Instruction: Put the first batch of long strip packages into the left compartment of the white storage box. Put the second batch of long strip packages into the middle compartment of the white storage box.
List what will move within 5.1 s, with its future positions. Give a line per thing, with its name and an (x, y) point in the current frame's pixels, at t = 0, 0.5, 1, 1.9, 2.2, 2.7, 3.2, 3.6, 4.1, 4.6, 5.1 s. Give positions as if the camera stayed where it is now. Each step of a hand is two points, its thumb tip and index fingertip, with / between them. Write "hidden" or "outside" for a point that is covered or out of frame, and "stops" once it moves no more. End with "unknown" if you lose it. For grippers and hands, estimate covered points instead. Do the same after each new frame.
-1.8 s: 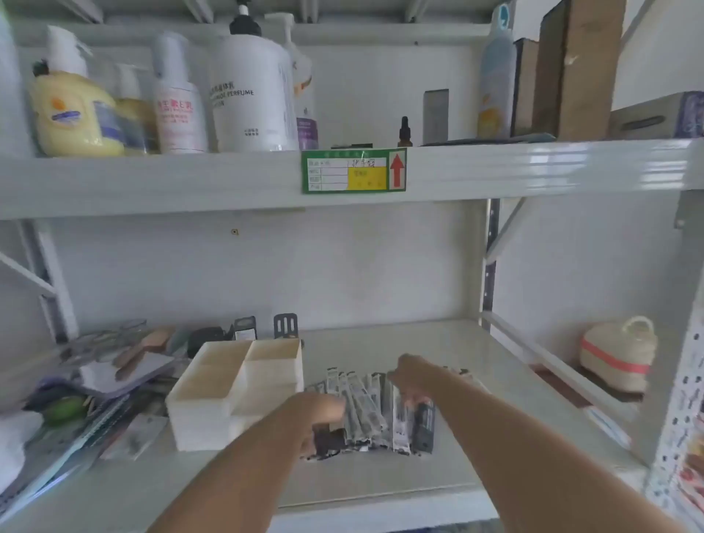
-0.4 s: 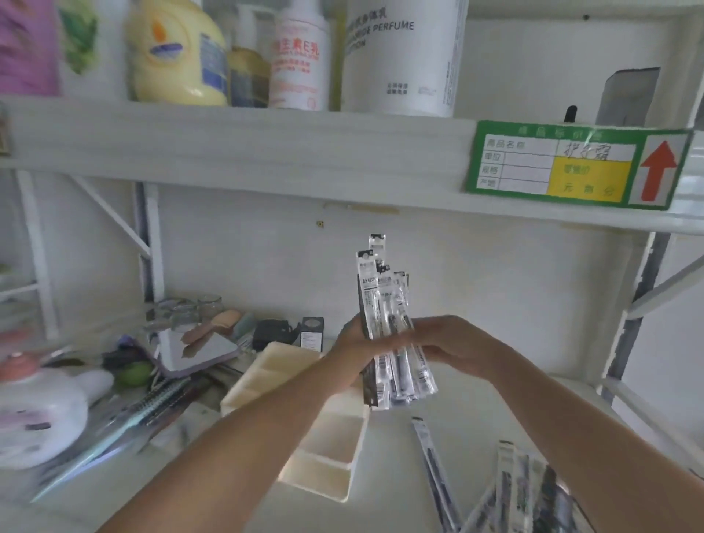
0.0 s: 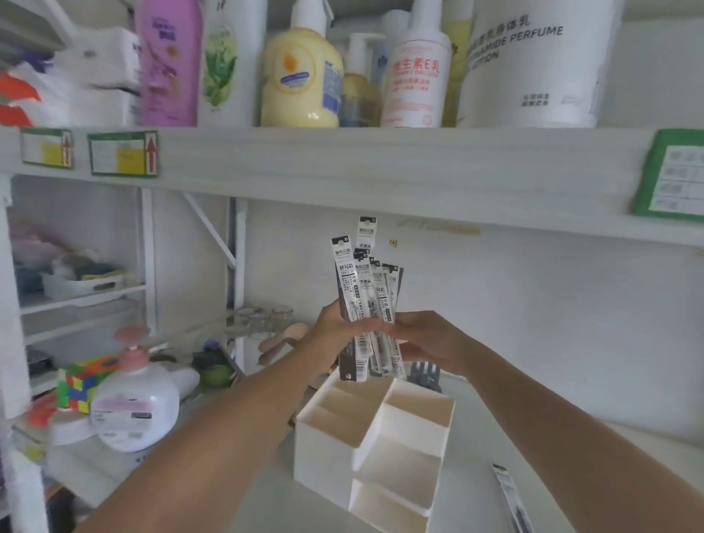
bundle of long strip packages: (366, 310) (360, 321) (363, 350) (360, 364) stops
bundle of long strip packages: outside outside outside outside outside outside outside (575, 460) (441, 327) (412, 345) (414, 367)
left hand: (382, 326)/(377, 305) (374, 322)/(376, 318) (369, 393)/(376, 368) (506, 418)/(503, 394) (532, 488)/(495, 462) outside outside/(613, 520) (577, 441)/(565, 426) (452, 327)/(451, 308) (425, 347)/(430, 320) (443, 350)/(427, 305)
right hand: (381, 327)/(376, 326) (375, 345)/(372, 349) (370, 387)/(373, 369) (606, 511)/outside outside outside outside (587, 440)/(576, 438) (456, 332)/(444, 320) (424, 351)/(418, 340) (428, 393)/(449, 397)

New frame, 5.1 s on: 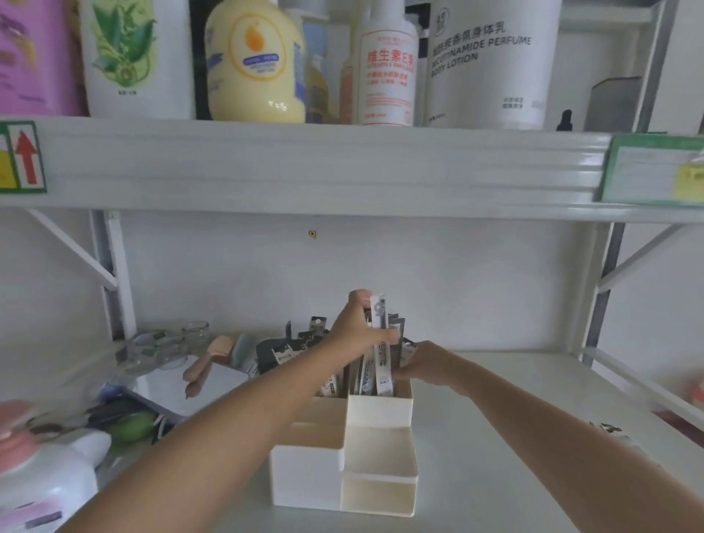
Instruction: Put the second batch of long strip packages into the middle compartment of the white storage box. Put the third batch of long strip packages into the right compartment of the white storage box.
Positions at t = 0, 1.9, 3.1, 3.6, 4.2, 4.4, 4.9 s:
bundle of long strip packages: (377, 354) (396, 365) stops
bundle of long strip packages: (612, 434) (675, 488) (651, 468) (580, 470) (513, 344) (419, 321) (291, 345)
single long strip package: hidden hidden outside outside (574, 342) (468, 295) hidden
left hand: (398, 331)/(373, 292) (632, 447)/(597, 432) (646, 441)/(634, 448) (579, 456)/(579, 455) (508, 342)/(512, 335) (426, 305)/(429, 296) (308, 355)/(309, 333)
right hand: (391, 374)/(413, 372) (690, 489)/(699, 474) (634, 443)/(630, 442) (659, 463)/(651, 475) (561, 380)/(569, 392) (448, 332)/(447, 339) (318, 365)/(318, 389)

